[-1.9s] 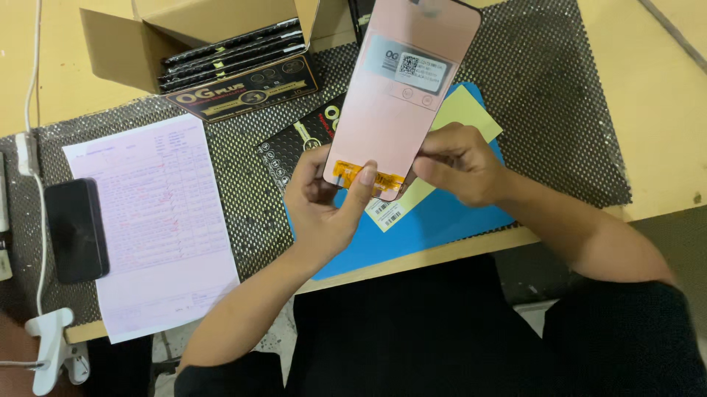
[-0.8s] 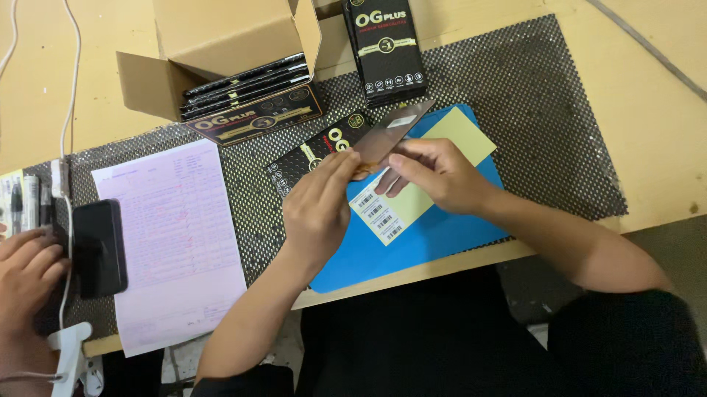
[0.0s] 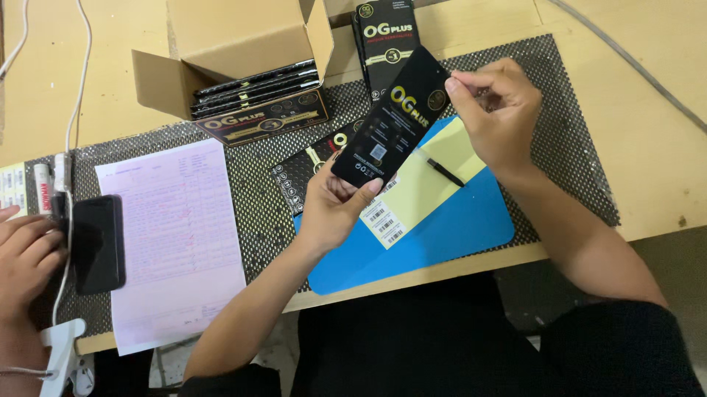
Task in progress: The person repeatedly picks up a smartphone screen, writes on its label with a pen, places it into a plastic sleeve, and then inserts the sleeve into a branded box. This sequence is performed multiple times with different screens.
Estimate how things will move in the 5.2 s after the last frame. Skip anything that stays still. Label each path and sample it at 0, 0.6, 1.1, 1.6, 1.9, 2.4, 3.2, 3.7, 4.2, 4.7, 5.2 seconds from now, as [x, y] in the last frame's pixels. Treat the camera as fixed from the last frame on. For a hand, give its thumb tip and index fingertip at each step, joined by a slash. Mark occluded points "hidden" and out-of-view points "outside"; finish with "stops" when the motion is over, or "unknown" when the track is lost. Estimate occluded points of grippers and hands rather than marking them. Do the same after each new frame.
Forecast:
smartphone screen with pink back: [392, 119] [337, 79] [353, 81] [355, 95] [351, 86] [347, 81] [326, 84] [367, 107] [402, 170] [389, 170] [390, 147]
clear printed protective film: [392, 119] [371, 141] [405, 153] [401, 172] [394, 161] [396, 158] [366, 170] [385, 126] [399, 145] [386, 157] [399, 143]
left hand: [379, 184]/[371, 150] [333, 157]/[319, 141] [341, 177]/[321, 149] [336, 182]/[318, 145] [340, 183]/[318, 147] [336, 176]/[307, 137] [337, 171]/[293, 115] [349, 166]/[336, 119] [347, 167]/[364, 175] [331, 153]/[354, 155] [338, 154]/[332, 187]
right hand: [450, 79]/[452, 74] [439, 147]/[437, 143] [479, 103]/[477, 107] [473, 137]/[471, 132] [462, 113]/[463, 114] [469, 112]/[466, 107] [445, 152]/[443, 143] [465, 105]/[474, 115] [461, 98]/[465, 119] [459, 129]/[459, 142] [469, 112]/[464, 123]

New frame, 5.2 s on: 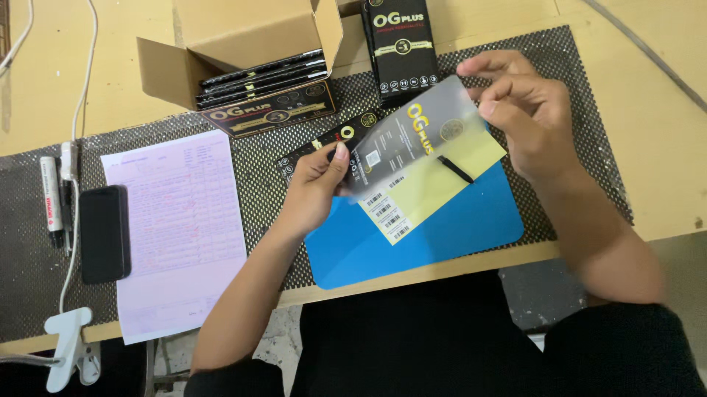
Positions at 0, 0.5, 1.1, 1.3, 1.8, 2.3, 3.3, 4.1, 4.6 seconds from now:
smartphone screen with pink back: [400, 141] [390, 111] [401, 107] [401, 109] [406, 112] [405, 130] [398, 151] [348, 117] [371, 129]
clear printed protective film: [409, 137] [390, 111] [401, 107] [401, 108] [406, 112] [405, 130] [398, 151] [348, 117] [371, 129]
left hand: [345, 148]/[339, 182] [327, 144]/[356, 129] [352, 155]/[366, 122] [354, 159]/[366, 126] [353, 163]/[366, 134] [403, 184]/[394, 157] [375, 172]/[385, 192] [345, 157]/[360, 164] [360, 164]/[374, 169]
right hand: [483, 105]/[478, 117] [513, 52]/[501, 57] [387, 166]/[372, 158] [418, 122]/[396, 110] [482, 62]/[457, 42] [410, 128]/[398, 114] [406, 150]/[399, 146] [418, 133]/[398, 144] [416, 140]/[409, 149]

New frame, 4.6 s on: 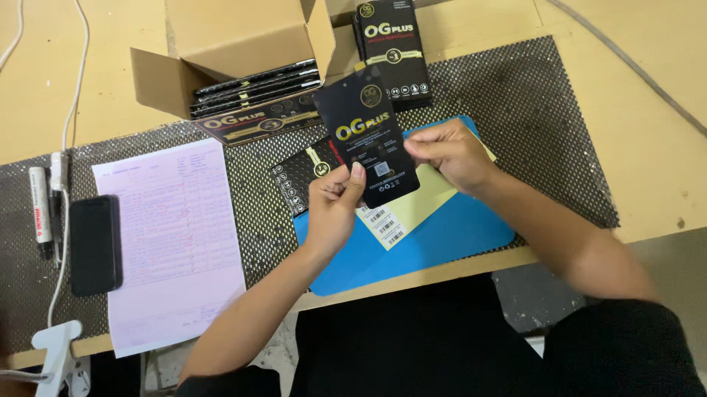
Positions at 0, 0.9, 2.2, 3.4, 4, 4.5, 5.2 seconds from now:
smartphone screen with pink back: [366, 137] [379, 169] [399, 207] [413, 215] [387, 154] [336, 137] [337, 131]
clear printed protective film: [366, 137] [379, 169] [399, 207] [413, 215] [387, 154] hidden hidden
left hand: [355, 171]/[369, 176] [331, 152]/[356, 169] [361, 173]/[377, 189] [370, 181]/[386, 198] [427, 212]/[384, 151] [314, 163]/[323, 134] [373, 204]/[329, 131]
right hand: [409, 148]/[403, 156] [390, 174]/[390, 181] [401, 150]/[413, 176] [417, 130]/[403, 170] [419, 131]/[422, 139] [401, 178]/[399, 173] [406, 188]/[407, 182]

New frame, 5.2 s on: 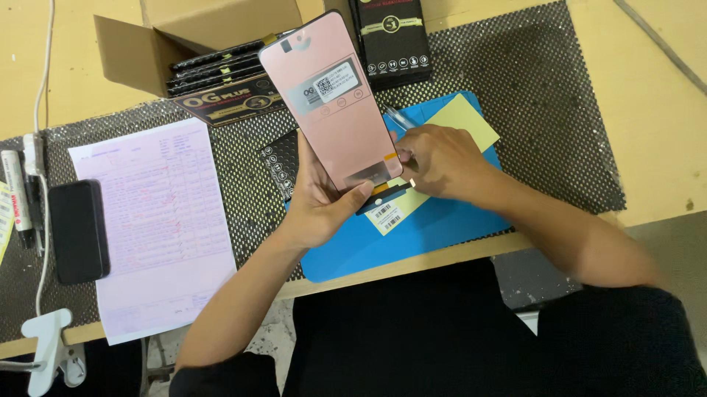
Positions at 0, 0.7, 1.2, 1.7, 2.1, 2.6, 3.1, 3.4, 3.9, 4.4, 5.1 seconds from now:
smartphone screen with pink back: [330, 105] [329, 104] [333, 100] [323, 104] [334, 130] [364, 147] [375, 154] [373, 155] [348, 141] [350, 147] [347, 148]
clear pen with black grip: [400, 119] [400, 119] [400, 119] [400, 119] hidden hidden hidden hidden [430, 132] [432, 132] [427, 141]
small white barcode sticker: hidden hidden hidden [407, 192] [394, 140] [372, 170] [385, 173] [382, 177] [359, 157] stops
left hand: [370, 185]/[321, 104] [362, 177]/[320, 105] [354, 160]/[319, 97] [346, 151]/[319, 105] [329, 137]/[337, 130] [342, 150]/[368, 140] [342, 151]/[356, 121] [341, 156]/[359, 125] [318, 139]/[326, 114] [337, 140]/[333, 122] [333, 139]/[317, 129]
right hand: [405, 167]/[405, 160] [406, 176]/[402, 158] [400, 164]/[405, 156] [420, 188]/[420, 186] [408, 136]/[418, 136] [382, 157]/[395, 156] [364, 189]/[382, 105] [384, 158]/[371, 113] [443, 148]/[437, 133] [381, 152]/[389, 141] [373, 136]/[392, 146]

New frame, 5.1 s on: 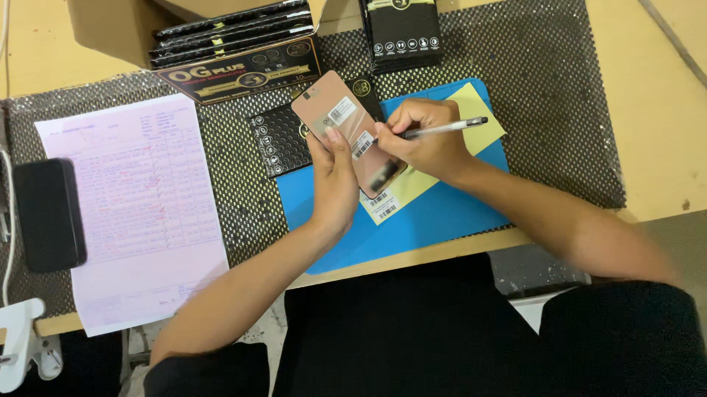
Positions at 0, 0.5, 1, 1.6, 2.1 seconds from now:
smartphone screen with pink back: [349, 135] [349, 134] [348, 134] [349, 133] [373, 131]
clear pen with black grip: [433, 130] [431, 129] [431, 128] [432, 129] [416, 106]
small white barcode sticker: [362, 144] [362, 144] [362, 144] [362, 143] [379, 147]
left hand: [336, 124]/[317, 112] [337, 121]/[311, 111] [338, 118]/[310, 110] [340, 113]/[309, 114] [380, 153]/[365, 108]
right hand: [377, 123]/[396, 135] [377, 121]/[396, 132] [378, 120]/[396, 130] [380, 119]/[399, 131] [422, 113]/[429, 91]

